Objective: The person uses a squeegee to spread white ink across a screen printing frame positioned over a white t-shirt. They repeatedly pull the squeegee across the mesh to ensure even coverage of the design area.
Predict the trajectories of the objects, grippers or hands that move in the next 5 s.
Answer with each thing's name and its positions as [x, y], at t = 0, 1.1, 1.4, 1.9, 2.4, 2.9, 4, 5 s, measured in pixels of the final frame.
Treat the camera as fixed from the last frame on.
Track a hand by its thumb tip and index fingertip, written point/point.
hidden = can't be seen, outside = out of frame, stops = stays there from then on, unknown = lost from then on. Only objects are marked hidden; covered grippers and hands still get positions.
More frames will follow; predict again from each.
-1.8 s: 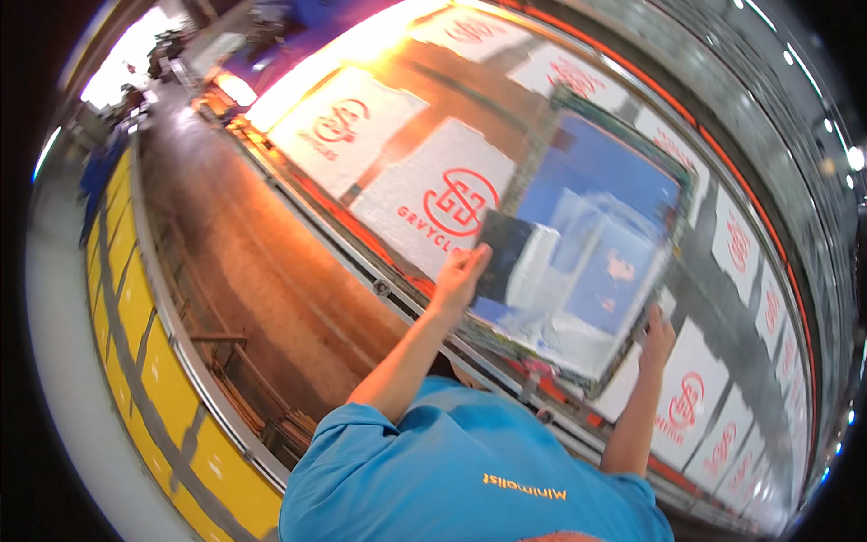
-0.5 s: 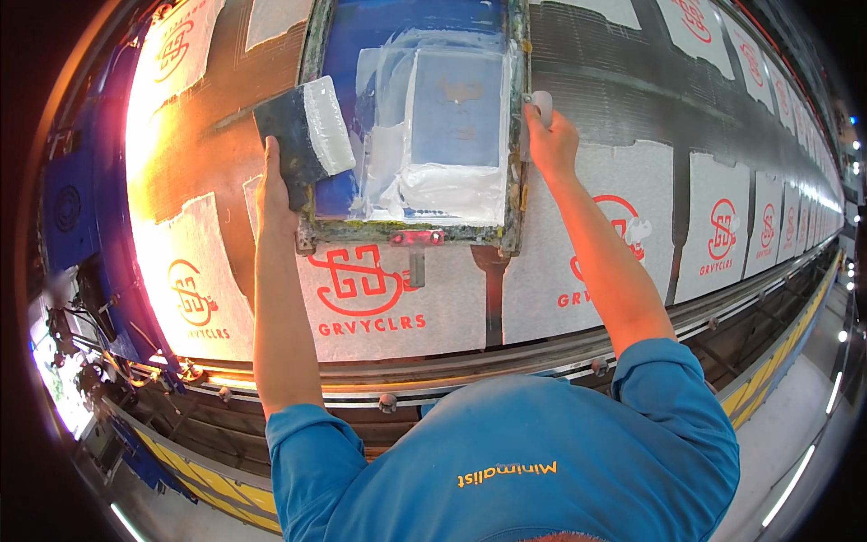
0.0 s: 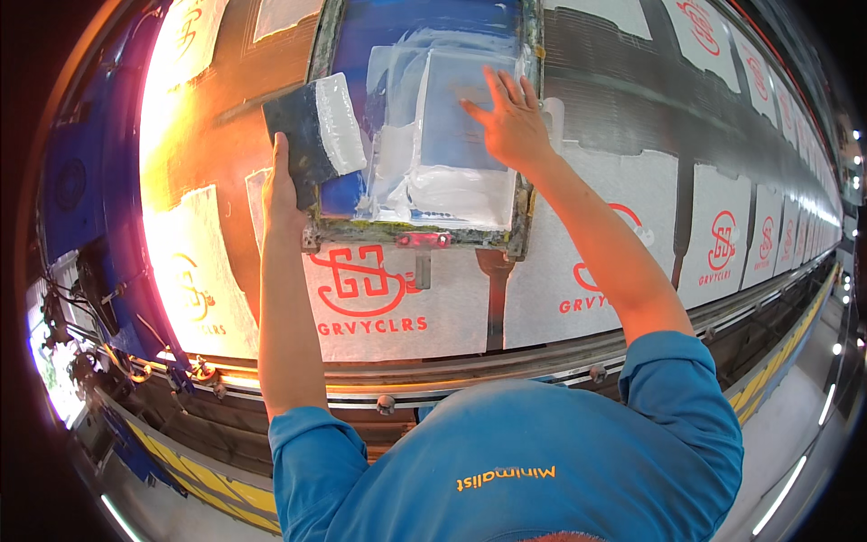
screen printing frame with blue mesh: [423, 108] [425, 116] [452, 113] [603, 251] [628, 318] [626, 344] [597, 410] [544, 449]
black squeegee with white-inked blade: [316, 133] [332, 131] [342, 130] [536, 269] [592, 346] [596, 366] [553, 442] [492, 477]
left hand: [280, 134]/[304, 139] [301, 131]/[317, 137] [302, 132]/[326, 139] [501, 258]/[511, 270] [583, 339]/[552, 345] [587, 370]/[572, 360] [540, 446]/[524, 437] [469, 483]/[466, 465]
right hand: [492, 119]/[466, 103] [528, 114]/[536, 127] [580, 130]/[578, 144] [673, 313]/[668, 310] [662, 358]/[653, 350] [653, 367]/[646, 358] [637, 414]/[631, 404] [595, 452]/[590, 440]

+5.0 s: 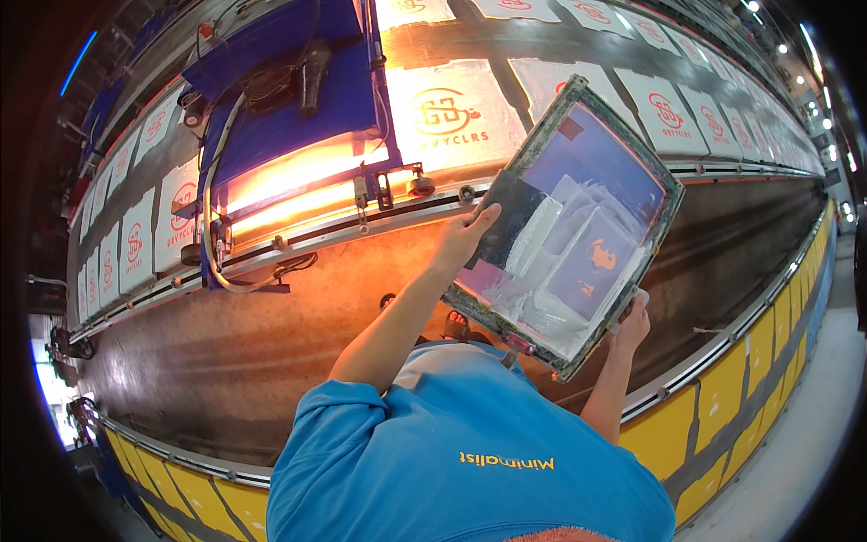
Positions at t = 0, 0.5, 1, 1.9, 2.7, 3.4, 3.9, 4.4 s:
screen printing frame with blue mesh: [566, 230] [519, 244] [475, 242] [165, 169] [166, 170] [168, 172] [169, 168] [175, 164]
black squeegee with white-inked blade: [519, 226] [461, 244] [409, 244] [145, 202] [150, 198] [155, 204] [150, 203] [148, 183]
left hand: [493, 206]/[491, 237] [433, 222]/[437, 252] [377, 229]/[387, 259] [131, 214]/[145, 206] [138, 203]/[150, 201] [144, 206]/[156, 206] [137, 208]/[149, 206] [134, 189]/[146, 189]
right hand: [642, 295]/[631, 294] [609, 309]/[598, 306] [581, 309]/[572, 304] [216, 123]/[231, 115] [190, 136]/[201, 131] [193, 136]/[203, 132] [202, 139]/[211, 134] [205, 146]/[217, 135]

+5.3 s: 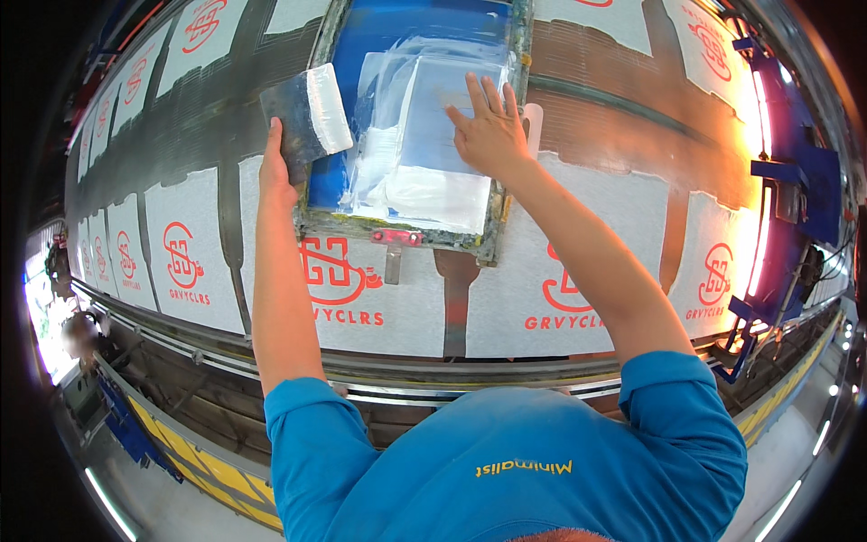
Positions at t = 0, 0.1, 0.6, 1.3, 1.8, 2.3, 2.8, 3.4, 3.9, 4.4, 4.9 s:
screen printing frame with blue mesh: [413, 111] [411, 114] [402, 113] [404, 109] [619, 79] [786, 220] [763, 247] [748, 239] [748, 240] [755, 236] [746, 239]
black squeegee with white-inked blade: [308, 115] [306, 118] [292, 118] [270, 128] [314, 113] [721, 207] [738, 248] [778, 278] [772, 276] [765, 304] [782, 272]
left hand: [274, 120]/[292, 129] [272, 123]/[290, 132] [260, 120]/[280, 128] [235, 124]/[260, 124] [232, 74]/[276, 83] [756, 201]/[701, 177] [754, 241]/[727, 232] [774, 299]/[775, 282] [768, 279]/[772, 266] [753, 322]/[768, 305] [777, 281]/[782, 268]
right hand: [459, 131]/[452, 110] [453, 133]/[449, 113] [449, 123]/[448, 108] [522, 114]/[526, 121] [748, 142]/[746, 123] [815, 231]/[807, 224] [788, 236]/[781, 232] [778, 235]/[771, 229] stops

